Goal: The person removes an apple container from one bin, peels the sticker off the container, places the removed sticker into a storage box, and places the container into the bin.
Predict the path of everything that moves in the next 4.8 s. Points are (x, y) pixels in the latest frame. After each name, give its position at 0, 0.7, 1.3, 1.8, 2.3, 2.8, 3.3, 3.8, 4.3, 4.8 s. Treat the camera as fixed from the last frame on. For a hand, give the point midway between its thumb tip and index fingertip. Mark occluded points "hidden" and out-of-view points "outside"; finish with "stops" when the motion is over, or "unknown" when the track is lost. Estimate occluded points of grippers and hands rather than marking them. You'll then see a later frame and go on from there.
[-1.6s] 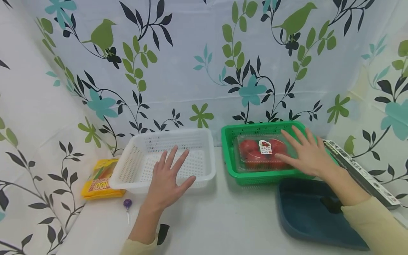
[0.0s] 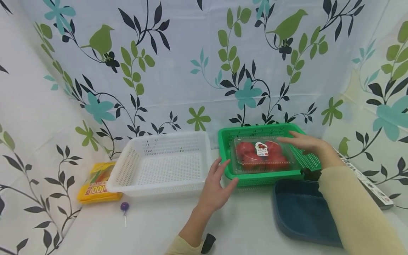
clear plastic container of red fruit: (261, 154) (261, 154) (261, 154) (261, 154) (260, 153) (260, 151) (263, 146) (262, 134) (253, 134) (240, 144)
white fruit label sticker: (261, 149) (261, 149) (262, 149) (260, 149) (259, 147) (260, 146) (262, 140) (261, 126) (251, 126) (238, 134)
left hand: (230, 168) (231, 172) (232, 171) (232, 171) (233, 171) (232, 171) (232, 171) (232, 170) (225, 170) (196, 167)
right hand: (279, 135) (282, 140) (281, 147) (283, 146) (281, 142) (283, 141) (286, 135) (285, 124) (275, 126) (266, 132)

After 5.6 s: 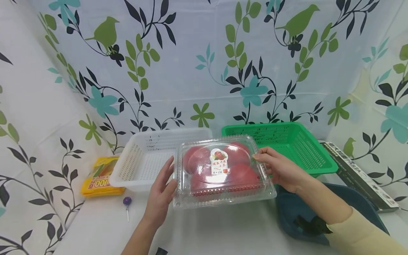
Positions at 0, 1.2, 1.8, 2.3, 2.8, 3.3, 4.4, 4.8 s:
clear plastic container of red fruit: (222, 171) (218, 202) (220, 213) stops
white fruit label sticker: (219, 162) (215, 191) (218, 203) stops
left hand: (171, 167) (171, 192) (176, 201) (178, 204) (180, 205) (180, 206) (178, 199) (188, 202)
right hand: (251, 155) (250, 177) (250, 188) (250, 194) (248, 195) (248, 195) (254, 176) (239, 172)

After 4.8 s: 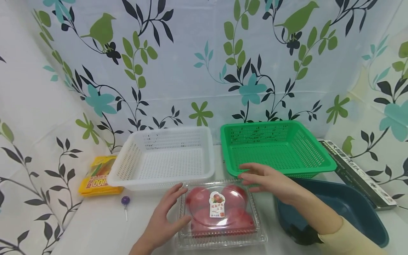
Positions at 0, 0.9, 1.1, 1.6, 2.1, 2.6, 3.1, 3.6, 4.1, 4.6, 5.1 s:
white fruit label sticker: (217, 205) (217, 205) (217, 205) (217, 206) (217, 206) (217, 207) (217, 206) (217, 205) (219, 196) (235, 188) (259, 183)
right hand: (238, 171) (213, 185) (211, 189) (210, 193) (212, 197) (212, 197) (213, 196) (213, 195) (216, 188) (232, 179) (256, 177)

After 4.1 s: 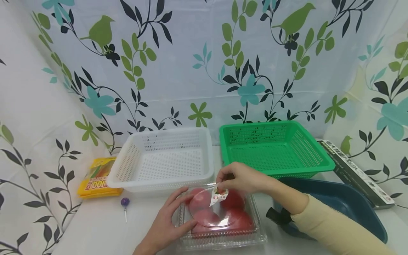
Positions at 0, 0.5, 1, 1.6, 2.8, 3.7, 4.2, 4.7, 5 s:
white fruit label sticker: (218, 196) (234, 187) (258, 183) (285, 192) (294, 208) stops
right hand: (216, 188) (231, 179) (255, 177) (281, 185) (289, 201) (286, 181) (272, 169) (256, 176) (254, 183)

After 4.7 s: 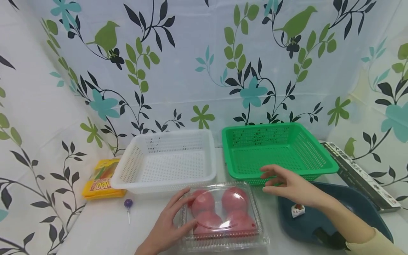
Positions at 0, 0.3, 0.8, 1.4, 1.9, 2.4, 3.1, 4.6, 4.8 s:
clear plastic container of red fruit: (222, 215) (222, 215) (222, 215) (221, 215) (222, 215) (222, 217) (219, 209) (204, 179) (201, 173)
left hand: (193, 207) (186, 205) (181, 207) (182, 211) (182, 212) (178, 213) (171, 205) (151, 181) (143, 182)
right hand: (259, 178) (257, 185) (251, 195) (245, 204) (245, 205) (249, 207) (249, 195) (234, 166) (230, 162)

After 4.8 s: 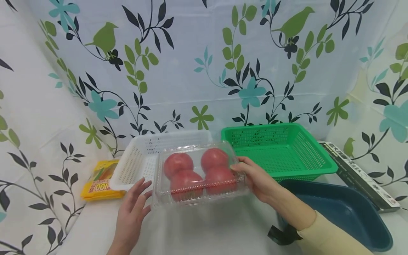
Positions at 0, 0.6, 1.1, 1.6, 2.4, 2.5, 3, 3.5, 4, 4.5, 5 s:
clear plastic container of red fruit: (200, 174) (190, 159) (183, 149) (177, 144) (170, 143) (169, 143) (168, 146) (168, 151) (166, 155) (164, 157) (163, 159)
left hand: (142, 183) (129, 188) (126, 186) (127, 184) (131, 184) stops
right hand: (229, 162) (216, 148) (204, 138) (197, 132) (188, 131) (187, 132) (182, 136) (180, 140) (179, 144) (181, 146) (183, 148)

